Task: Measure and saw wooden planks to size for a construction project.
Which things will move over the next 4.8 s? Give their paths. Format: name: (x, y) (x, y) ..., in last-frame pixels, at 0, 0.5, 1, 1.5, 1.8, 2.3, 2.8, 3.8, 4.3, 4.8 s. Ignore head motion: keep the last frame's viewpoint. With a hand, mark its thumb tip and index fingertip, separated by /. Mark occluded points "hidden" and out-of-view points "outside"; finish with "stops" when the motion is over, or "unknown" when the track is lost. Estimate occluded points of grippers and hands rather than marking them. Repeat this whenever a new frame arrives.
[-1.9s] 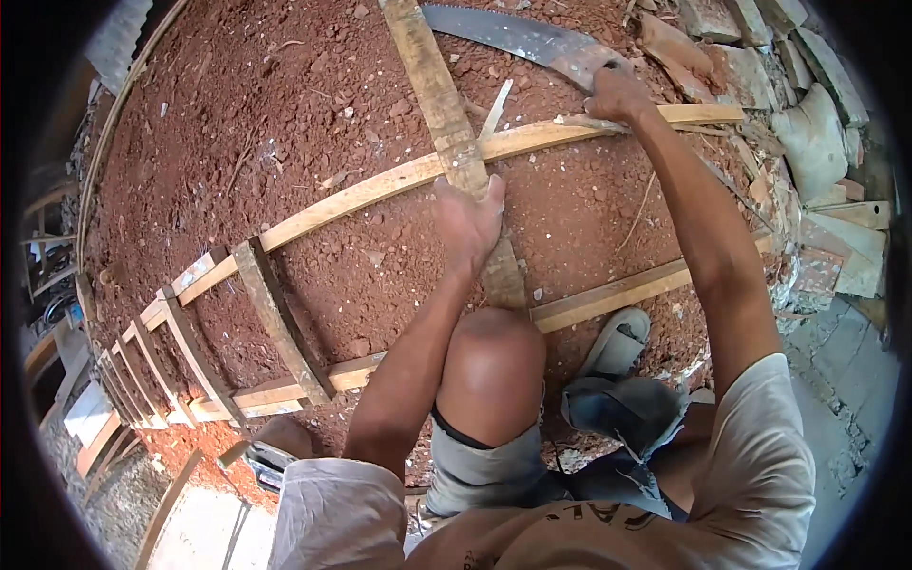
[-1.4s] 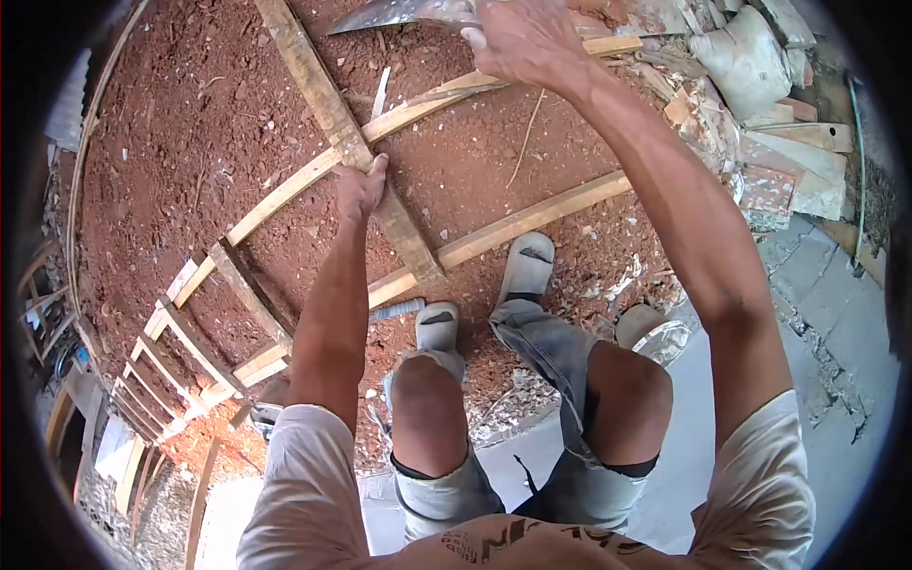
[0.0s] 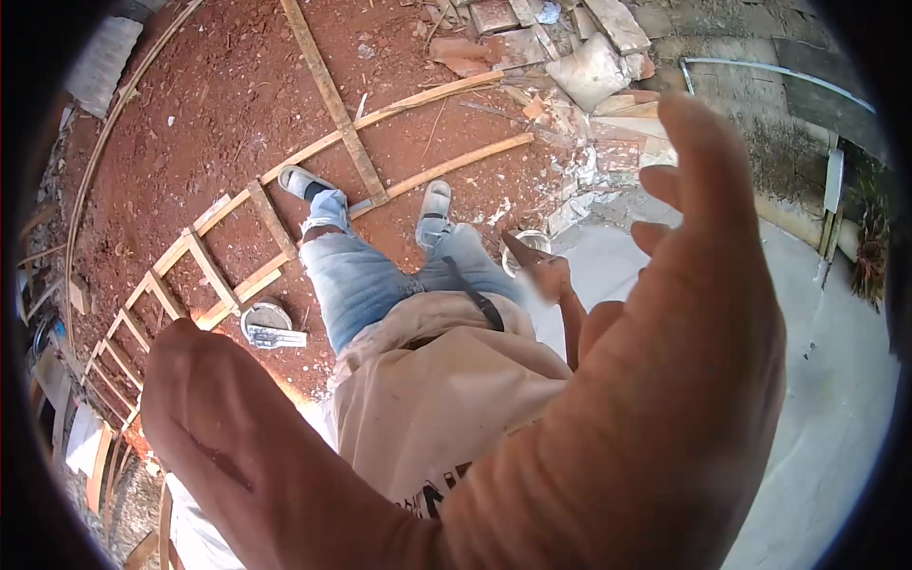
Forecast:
hand saw with reddish handle: (524, 256) (464, 210) (385, 155) (300, 102) (291, 132) hidden hidden (281, 141) (311, 141) (305, 142)
left hand: (646, 410)/(654, 378) (178, 258)/(183, 240) (121, 202)/(125, 199) unknown
right hand: (540, 299)/(543, 300) (448, 239)/(460, 241) (373, 186)/(393, 192) (302, 112)/(315, 114) (267, 164)/(277, 166) (153, 226)/(156, 229) (102, 236)/(99, 237) (250, 154)/(259, 152) (273, 156)/(282, 154) (276, 154)/(276, 155)

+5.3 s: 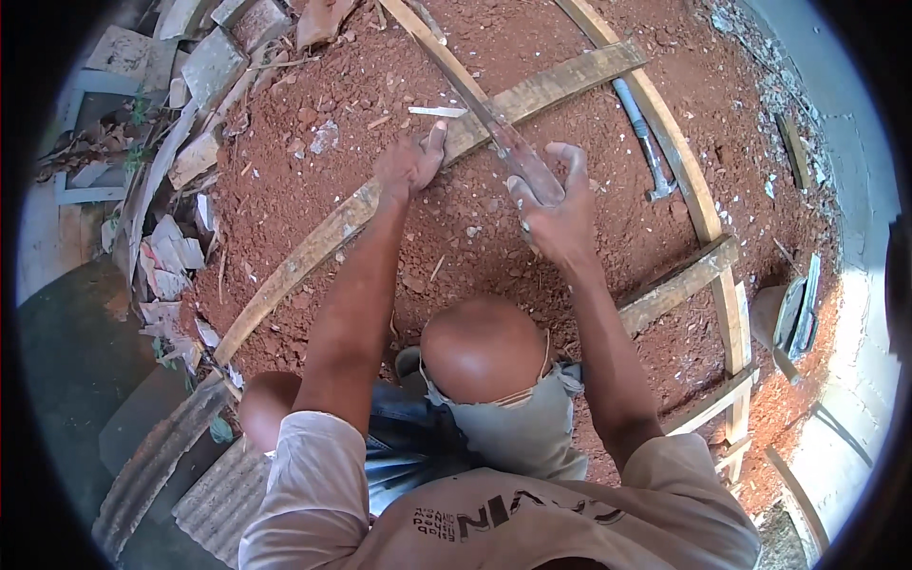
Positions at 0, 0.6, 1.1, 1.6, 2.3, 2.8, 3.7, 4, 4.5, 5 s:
hand saw with reddish handle: (486, 114) (480, 113) (494, 132) (507, 163) (537, 209) (541, 221) (542, 216) (478, 108) (475, 106) (482, 118)
right hand: (528, 191)/(545, 168) (524, 202)/(525, 165) (533, 213)/(536, 178) (537, 246)/(544, 201) (558, 285)/(558, 225) (565, 292)/(562, 244) (586, 314)/(581, 279) (513, 181)/(515, 159) (518, 196)/(515, 160) (527, 206)/(525, 175)

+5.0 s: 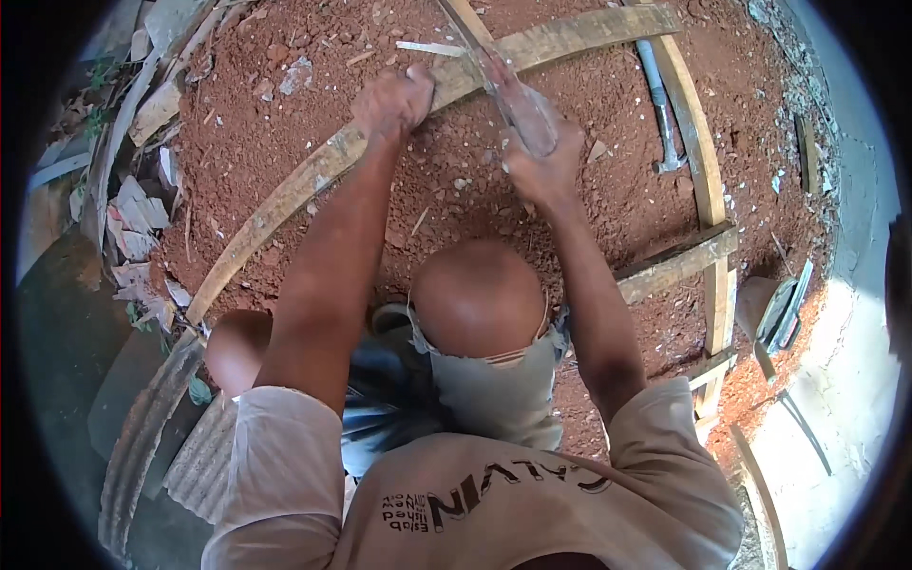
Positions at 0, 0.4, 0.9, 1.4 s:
right hand: (530, 167)/(531, 131) (538, 162)/(538, 122) (519, 138)/(523, 103) (525, 149)/(520, 102)

